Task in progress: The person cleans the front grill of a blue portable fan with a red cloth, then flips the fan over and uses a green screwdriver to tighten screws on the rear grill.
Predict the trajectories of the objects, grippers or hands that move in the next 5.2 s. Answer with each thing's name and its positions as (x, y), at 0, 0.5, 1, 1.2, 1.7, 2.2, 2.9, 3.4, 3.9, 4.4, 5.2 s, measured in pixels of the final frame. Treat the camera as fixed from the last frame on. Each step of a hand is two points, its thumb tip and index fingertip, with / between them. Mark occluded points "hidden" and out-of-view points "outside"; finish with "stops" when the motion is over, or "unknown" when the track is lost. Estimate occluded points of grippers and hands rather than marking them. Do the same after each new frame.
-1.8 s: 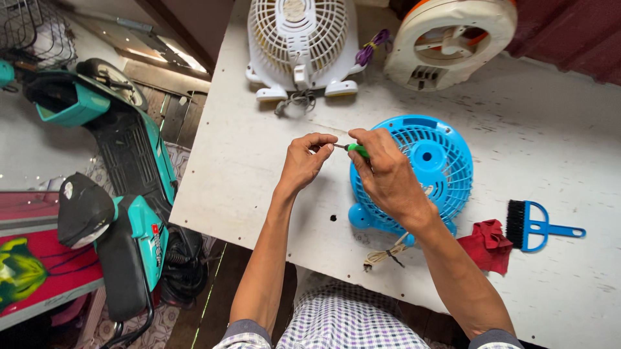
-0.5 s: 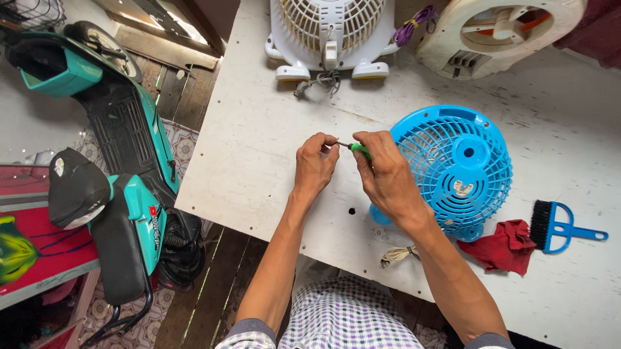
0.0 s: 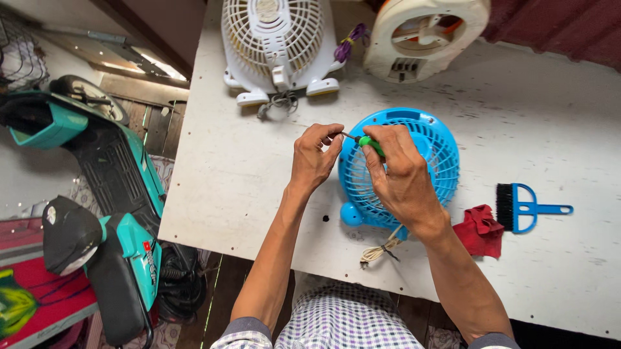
green-handled screwdriver: (369, 142) (471, 139) (532, 150) (540, 158) (543, 168) (534, 171) (536, 169) (532, 173) (525, 173) (527, 173) (522, 171)
small metal screw: (341, 132) (420, 121) (461, 127) (467, 136) hidden hidden hidden hidden (500, 161) stops
left hand: (341, 138)/(341, 127) (417, 124)/(422, 113) (463, 135)/(464, 128) (467, 140)/(470, 135) (459, 153)/(461, 154) (454, 157)/(457, 158) (454, 162)/(458, 159) (456, 148)/(464, 150) (461, 134)/(457, 134) (459, 139)/(453, 133) (459, 138)/(452, 135)
right hand: (364, 149)/(366, 132) (465, 142)/(474, 120) (523, 153)/(541, 130) (530, 161)/(547, 138) (534, 171)/(548, 150) (526, 174)/(537, 153) (529, 170)/(539, 151) (526, 174)/(535, 154) (519, 174)/(526, 154) (519, 174)/(529, 154) (515, 174)/(523, 153)

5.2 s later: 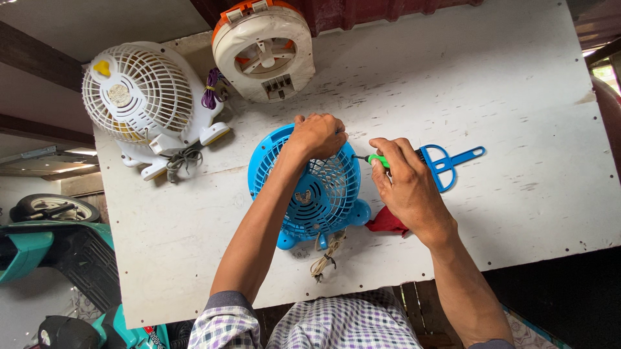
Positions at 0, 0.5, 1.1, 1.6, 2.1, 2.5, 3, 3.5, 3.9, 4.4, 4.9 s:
left hand: (343, 136)/(341, 133) (342, 137)/(340, 135) (342, 141)/(340, 135) (329, 139)/(339, 134) (343, 149)/(344, 140) (337, 147)/(345, 150) stops
right hand: (371, 163)/(370, 143) (369, 166)/(365, 145) (368, 165)/(367, 138) (367, 158)/(368, 126) (367, 157)/(367, 128) (368, 157)/(367, 126) (367, 159)/(365, 128) (371, 158)/(373, 120) (370, 158)/(375, 124) (369, 162)/(372, 126) (371, 165)/(369, 127)

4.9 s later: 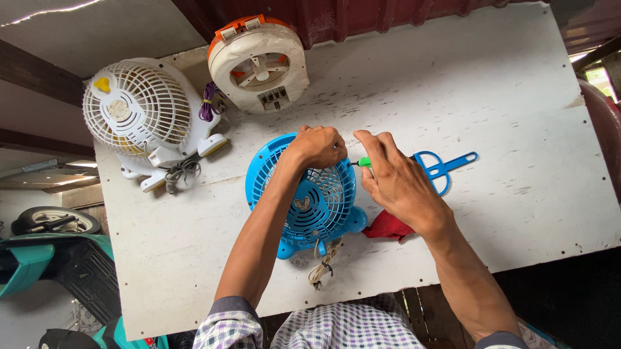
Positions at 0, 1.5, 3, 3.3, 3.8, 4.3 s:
green-handled screwdriver: (366, 162) (363, 163) (360, 165) (360, 165) (355, 165) (351, 167)
right hand: (366, 172)/(363, 136) (358, 168)/(359, 138) (353, 171)/(355, 149) (359, 173)/(356, 142) (355, 174)/(348, 148) (354, 175)/(345, 151)

